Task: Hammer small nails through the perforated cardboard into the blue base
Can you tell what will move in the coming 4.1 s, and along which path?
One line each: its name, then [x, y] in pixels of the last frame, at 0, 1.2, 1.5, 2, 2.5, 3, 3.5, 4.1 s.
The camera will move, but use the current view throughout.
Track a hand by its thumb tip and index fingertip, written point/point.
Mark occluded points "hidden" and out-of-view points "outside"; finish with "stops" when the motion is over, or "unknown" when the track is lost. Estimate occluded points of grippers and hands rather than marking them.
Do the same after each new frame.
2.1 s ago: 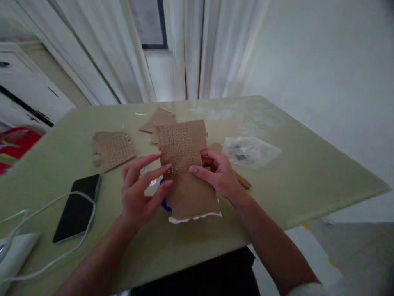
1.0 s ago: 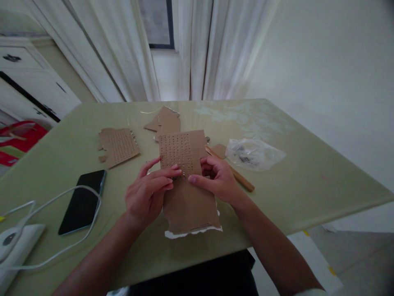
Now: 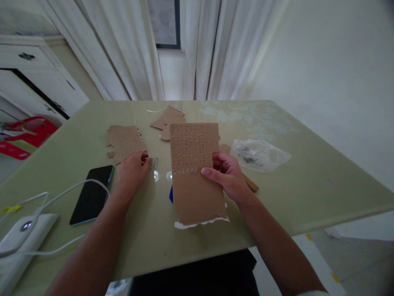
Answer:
large perforated cardboard sheet: [197, 173] [197, 169] [194, 175] [192, 174] [196, 174] [191, 180] [193, 171] [190, 176]
small metal nail: hidden hidden [191, 173] [159, 160] [151, 164] [151, 164] hidden hidden
left hand: [151, 157]/[150, 159] [172, 167]/[174, 153] [185, 179]/[191, 180] [152, 157]/[153, 156] [149, 159]/[148, 162] [189, 181]/[186, 185] [164, 159]/[161, 144] [166, 171]/[170, 172]
right hand: [201, 171]/[203, 162] [200, 167]/[202, 160] [195, 178]/[200, 169] [196, 175]/[199, 168] [200, 170]/[202, 164] [199, 178]/[204, 167] [198, 170]/[204, 161] [193, 174]/[199, 164]

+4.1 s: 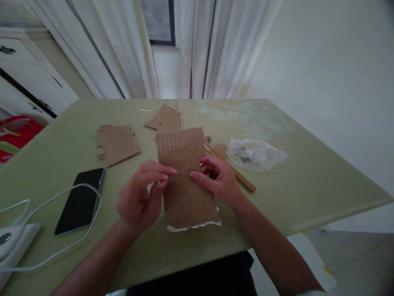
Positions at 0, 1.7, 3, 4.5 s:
large perforated cardboard sheet: [185, 178] [181, 186] [189, 187] [184, 180]
small metal nail: [183, 174] [190, 184] [186, 185] [181, 182]
left hand: [159, 175]/[164, 176] [180, 182]/[181, 175] [174, 186]/[182, 191] [178, 186]/[182, 191]
right hand: [188, 177]/[195, 166] [192, 182]/[195, 167] [190, 187]/[196, 171] [187, 189]/[191, 166]

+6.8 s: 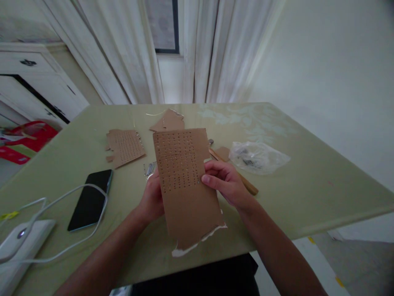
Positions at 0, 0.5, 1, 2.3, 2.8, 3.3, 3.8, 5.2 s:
large perforated cardboard sheet: [187, 187] [187, 190] [181, 190] [189, 177] [188, 178] [189, 179] [190, 179] [197, 179]
small metal nail: hidden [200, 180] hidden [199, 176] hidden hidden hidden [171, 158]
right hand: [201, 179]/[200, 172] [200, 179]/[203, 172] [195, 183]/[196, 175] [199, 175]/[197, 165] [200, 176]/[197, 164] [198, 180]/[195, 167] [197, 180]/[195, 169] [197, 170]/[210, 166]

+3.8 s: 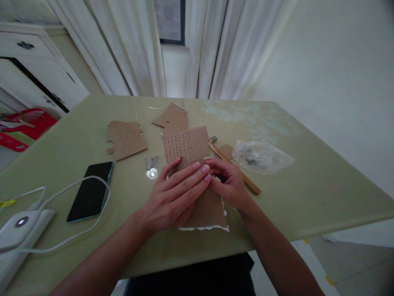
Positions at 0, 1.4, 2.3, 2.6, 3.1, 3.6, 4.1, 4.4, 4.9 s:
large perforated cardboard sheet: [195, 177] [201, 177] [205, 184] [204, 180] [201, 179] [204, 182] [203, 181] [208, 179] [204, 184]
left hand: [193, 195]/[211, 179] [178, 158]/[175, 147] [173, 168]/[174, 153] [169, 167]/[171, 153] [168, 167]/[171, 154] [167, 165]/[170, 153] [168, 163]/[171, 151] [166, 162]/[170, 151] [158, 163]/[161, 149]
right hand: [202, 178]/[199, 166] [201, 168]/[214, 164] [205, 173]/[210, 171] [204, 170]/[210, 168] [202, 173]/[208, 167] [205, 176]/[209, 169] [204, 180]/[207, 171] [208, 177]/[211, 171] [206, 178]/[205, 173]

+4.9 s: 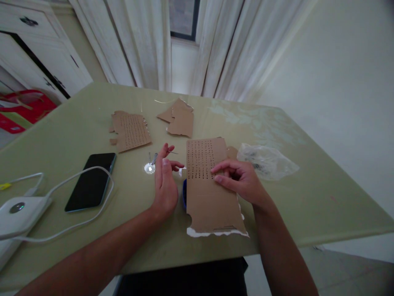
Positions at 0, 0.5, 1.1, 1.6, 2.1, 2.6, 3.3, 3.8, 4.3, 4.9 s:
small metal nail: [174, 152] [176, 152] [176, 154] [174, 151] [175, 150] [179, 152] [189, 173] [188, 173] [183, 162] [184, 162]
left hand: [165, 158]/[167, 144] [165, 157]/[169, 143] [177, 154]/[177, 148] [180, 153]/[169, 150] [180, 153]/[174, 153] [181, 155]/[178, 154] [191, 173]/[186, 173] [190, 174]/[184, 174] [188, 158]/[186, 158] [188, 158]/[182, 160]
right hand: [213, 178]/[211, 174] [212, 177]/[208, 173] [210, 185]/[205, 173] [210, 188]/[205, 172] [209, 188]/[206, 172] [208, 186]/[205, 170] [207, 188]/[205, 171] [207, 187]/[205, 171] [207, 180]/[207, 161] [205, 181]/[205, 162]

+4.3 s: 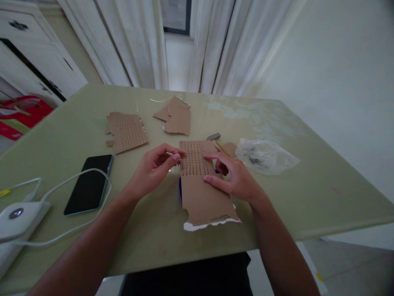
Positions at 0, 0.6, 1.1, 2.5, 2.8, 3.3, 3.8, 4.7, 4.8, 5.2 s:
small metal nail: [179, 160] [180, 161] [183, 172] [183, 172] stops
left hand: [183, 156]/[182, 156] [183, 156]/[178, 159] [185, 168]/[181, 171] [184, 171]/[182, 174] [184, 171]/[182, 174] [184, 171]/[182, 174] [185, 172]/[182, 175] [186, 176]/[182, 180] [185, 175]/[181, 178] [184, 174]/[183, 175]
right hand: [204, 178]/[204, 158] [202, 179]/[202, 159] [201, 179]/[202, 160] [201, 179]/[201, 160] [202, 178]/[201, 161] [201, 179]/[201, 161] [201, 179]/[201, 161] [223, 154]/[225, 151] [222, 155]/[224, 154] [229, 152]/[229, 153]

